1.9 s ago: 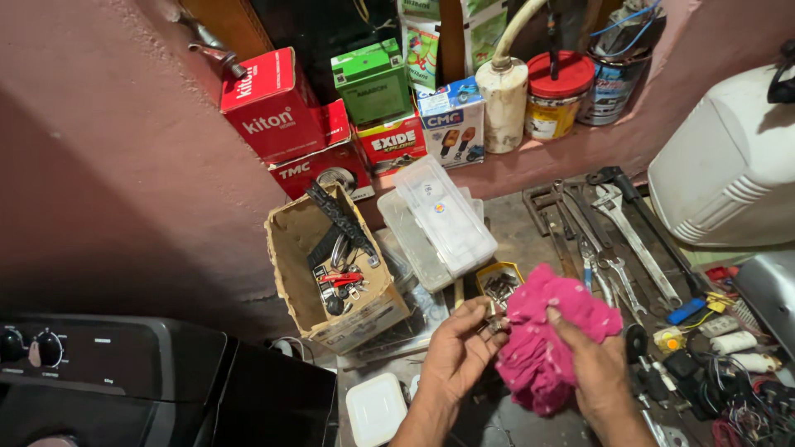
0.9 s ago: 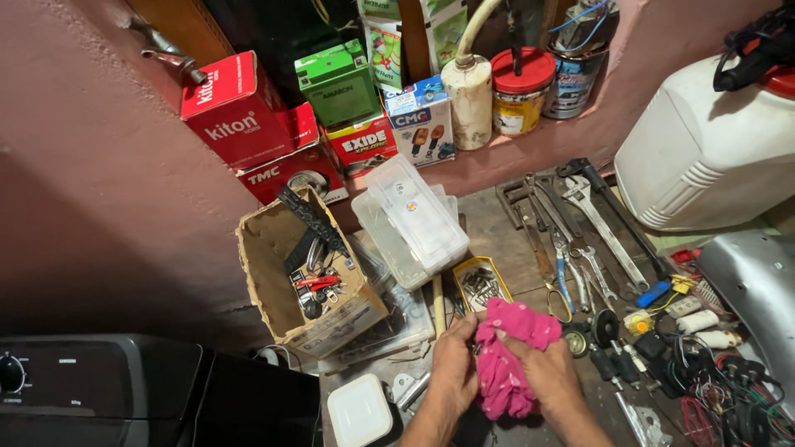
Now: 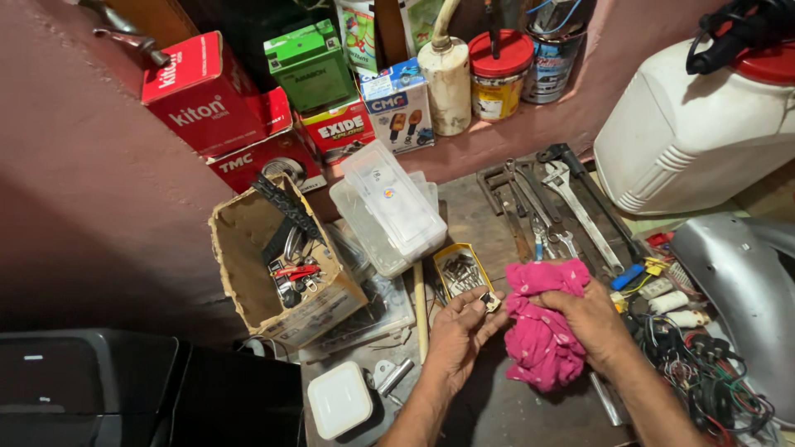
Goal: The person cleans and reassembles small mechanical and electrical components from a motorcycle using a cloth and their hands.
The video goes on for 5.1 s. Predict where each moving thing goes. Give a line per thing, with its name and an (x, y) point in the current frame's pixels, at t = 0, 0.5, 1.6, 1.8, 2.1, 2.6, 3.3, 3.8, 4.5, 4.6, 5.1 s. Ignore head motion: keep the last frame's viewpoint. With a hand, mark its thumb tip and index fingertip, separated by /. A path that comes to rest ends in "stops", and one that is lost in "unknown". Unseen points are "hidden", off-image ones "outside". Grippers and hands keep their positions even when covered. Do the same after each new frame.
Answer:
pink dotted cloth: (544, 323) (487, 346) (444, 348) (440, 345) (454, 342) (429, 343) stops
small square metal clip: (489, 300) (449, 287) (510, 318) (516, 319) (504, 319) (453, 306) (465, 301) (520, 318) (582, 357) (576, 350) (567, 356)
left hand: (478, 304)/(486, 292) (438, 294)/(445, 279) (496, 383)/(486, 348) (476, 379)/(471, 347) (444, 348)/(431, 324) (452, 310)/(450, 301) (464, 309)/(463, 294) (507, 319)/(507, 303) (549, 361)/(547, 351) (546, 361)/(544, 351) (534, 353)/(531, 338)
right hand: (542, 296)/(531, 280) (466, 336)/(487, 301) (520, 324)/(523, 313) (526, 324)/(526, 310) (511, 322)/(512, 312) (476, 312)/(472, 302) (482, 308)/(477, 303) (517, 332)/(521, 311) (573, 364)/(586, 351) (567, 362)/(581, 349) (545, 347)/(555, 336)

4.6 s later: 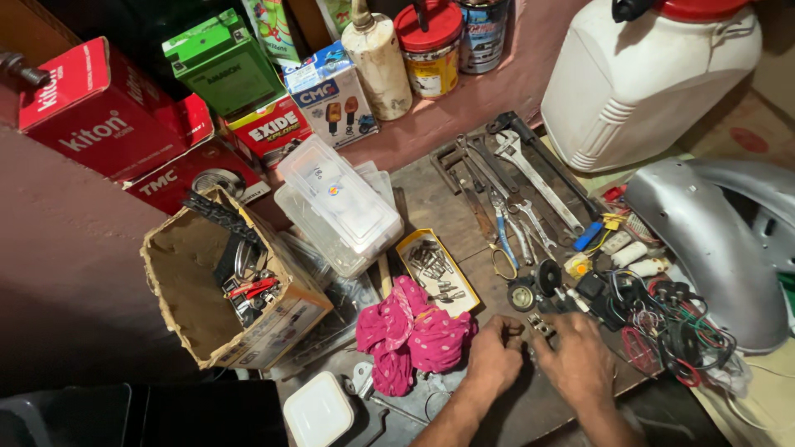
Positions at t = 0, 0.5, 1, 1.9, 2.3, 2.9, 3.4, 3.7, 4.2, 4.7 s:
pink dotted cloth: (410, 337) (410, 337) (421, 317) (469, 298) (472, 315) (412, 329) (413, 326) (429, 327) (427, 350) (403, 339)
black cylindrical part with metal tip: hidden hidden hidden (432, 357) (422, 348) (396, 341) (370, 333) (353, 328) (358, 320) (379, 316)
left hand: (517, 337)/(514, 327) (502, 332)/(497, 318) (415, 329)/(406, 301) (421, 373)/(413, 366) (427, 355)/(416, 346) (389, 356)/(394, 329) (367, 336)/(377, 330) (340, 330)/(363, 318) (343, 321)/(365, 308) (376, 320)/(380, 309)
right hand: (536, 335)/(548, 320) (512, 324)/(522, 311) (443, 322)/(449, 295) (457, 292)/(456, 263) (463, 307)/(462, 284) (379, 331)/(390, 300) (381, 336)/(383, 309) (401, 323)/(402, 302) (391, 335)/(397, 309) (392, 347)/(407, 318)

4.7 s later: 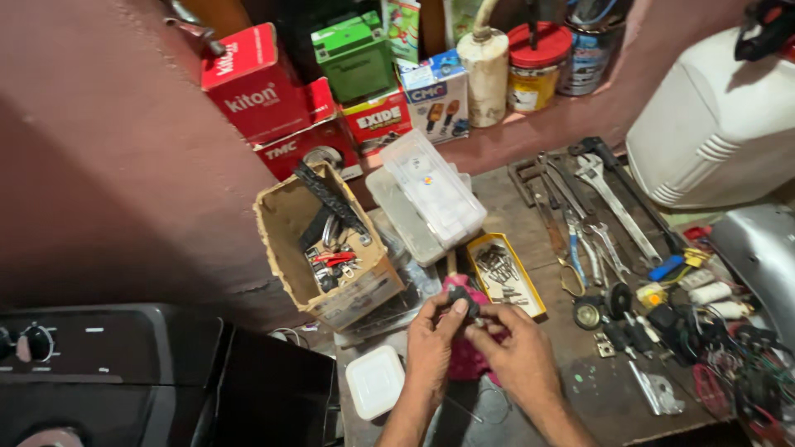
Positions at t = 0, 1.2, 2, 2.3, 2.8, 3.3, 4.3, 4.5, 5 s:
pink dotted cloth: (465, 341) (465, 341) (465, 341) (465, 341) (465, 341) (465, 341) (532, 296) (539, 306) (517, 331)
black cylindrical part with metal tip: (463, 303) (648, 369) (628, 353) (619, 344) (611, 349) stops
silver metal bracket with tube: (427, 361) (427, 361) (427, 361) (427, 361) (427, 361) (427, 361) (427, 361) (442, 353) (452, 341)
left hand: (462, 305)/(464, 297) (623, 372)/(603, 331) (620, 364)/(602, 332) (612, 364)/(595, 333) (608, 361)/(592, 331) (548, 346)/(532, 307) (453, 310)/(451, 297) (436, 338)/(434, 333) (438, 348)/(441, 338)
right hand: (471, 335)/(487, 311) (651, 371)/(659, 370) (638, 371)/(646, 370) (631, 364)/(637, 363) (623, 363)/(632, 363) (584, 345)/(594, 338) (529, 297)/(532, 264) (532, 303)/(533, 272) (519, 328)/(517, 299)

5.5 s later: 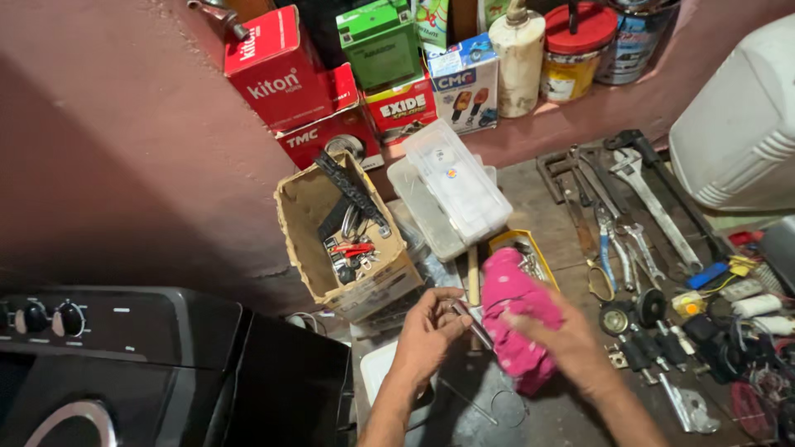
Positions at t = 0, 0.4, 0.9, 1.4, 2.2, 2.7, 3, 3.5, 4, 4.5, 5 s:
pink dotted cloth: (518, 317) (499, 314) (545, 317) (523, 309) (515, 309) (438, 322) stops
silver metal bracket with tube: (470, 322) (467, 311) (474, 285) (487, 291) (471, 281) (493, 283) (545, 300) (621, 371) (642, 388) (652, 388) (652, 388)
left hand: (466, 322)/(463, 296) (472, 309)/(473, 293) (454, 294)/(447, 286) (484, 298)/(478, 298) (462, 289)/(460, 291) (490, 294)/(482, 298) (533, 314)/(532, 316) (598, 373)/(598, 371) (612, 391)/(613, 392) (618, 390)/(619, 390) (628, 393)/(629, 396)
right hand: (511, 323)/(513, 289) (490, 321)/(491, 294) (545, 294)/(552, 281) (511, 298)/(522, 289) (491, 312)/(513, 276) (513, 309)/(513, 284) (553, 327)/(558, 305) (627, 391)/(637, 377) (652, 411)/(660, 396) (659, 409)/(667, 395) (660, 413)/(676, 397)

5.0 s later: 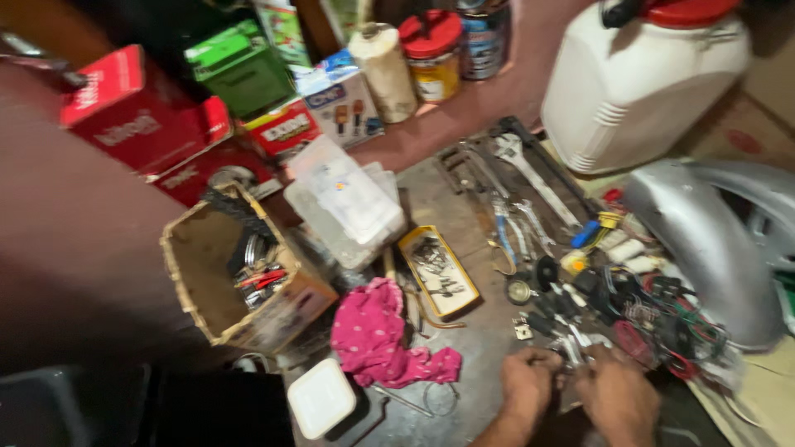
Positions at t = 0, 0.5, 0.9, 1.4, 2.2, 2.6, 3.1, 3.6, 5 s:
pink dotted cloth: (379, 338) (379, 338) (395, 324) (415, 316) (492, 347) (460, 352) (485, 320) (449, 360) (458, 337)
thin wire ring clamp: (440, 399) (440, 399) (440, 399) (440, 399) (447, 382) (432, 368) (411, 350) hidden hidden
left hand: (558, 359)/(559, 361) (514, 342)/(505, 341) (392, 344)/(375, 307) (383, 317)/(383, 297) (436, 375)/(433, 365) (427, 343)/(431, 334) (382, 316)/(387, 310) (399, 328)/(395, 305) (447, 330)/(446, 328)
right hand: (584, 370)/(595, 352) (528, 344)/(531, 329) (456, 338)/(459, 319) (395, 352)/(403, 276) (473, 359)/(485, 309) (467, 356)/(448, 317) (474, 317)/(478, 298) (428, 360)/(426, 337) (454, 341)/(459, 305)

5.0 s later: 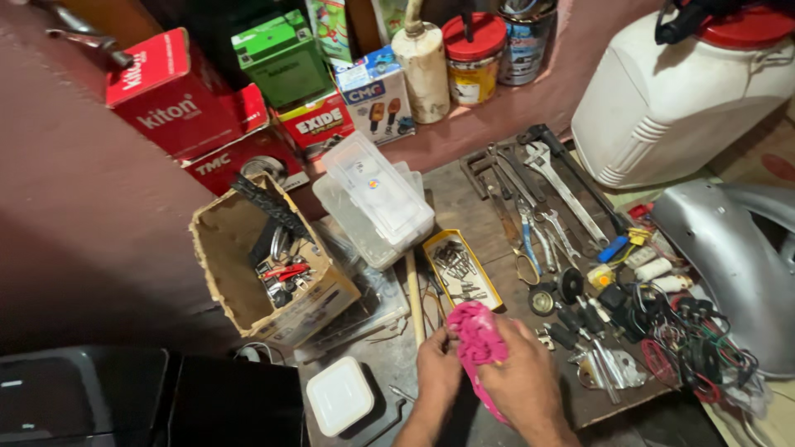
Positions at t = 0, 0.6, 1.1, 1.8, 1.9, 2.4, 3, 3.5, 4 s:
pink dotted cloth: (478, 345) (461, 334) (493, 325) (468, 354) (469, 355) (473, 336) (475, 334) (456, 333) (489, 335)
thin metal rod: (402, 394) (402, 394) (402, 394) (422, 420) (419, 420) (416, 342) hidden hidden hidden
left hand: (466, 337)/(464, 334) (546, 369)/(540, 357) (557, 374)/(549, 351) (421, 403)/(425, 388) (422, 400)/(427, 393) (448, 347)/(446, 336) (445, 338)/(452, 334) (437, 316)/(440, 310) (449, 291)/(457, 295)
right hand: (482, 351)/(487, 314) (477, 359)/(474, 316) (498, 337)/(502, 302) (456, 354)/(467, 318) (458, 356)/(472, 318) (465, 344)/(466, 320) (468, 323)/(471, 305) (455, 346)/(466, 293) (477, 342)/(481, 312)

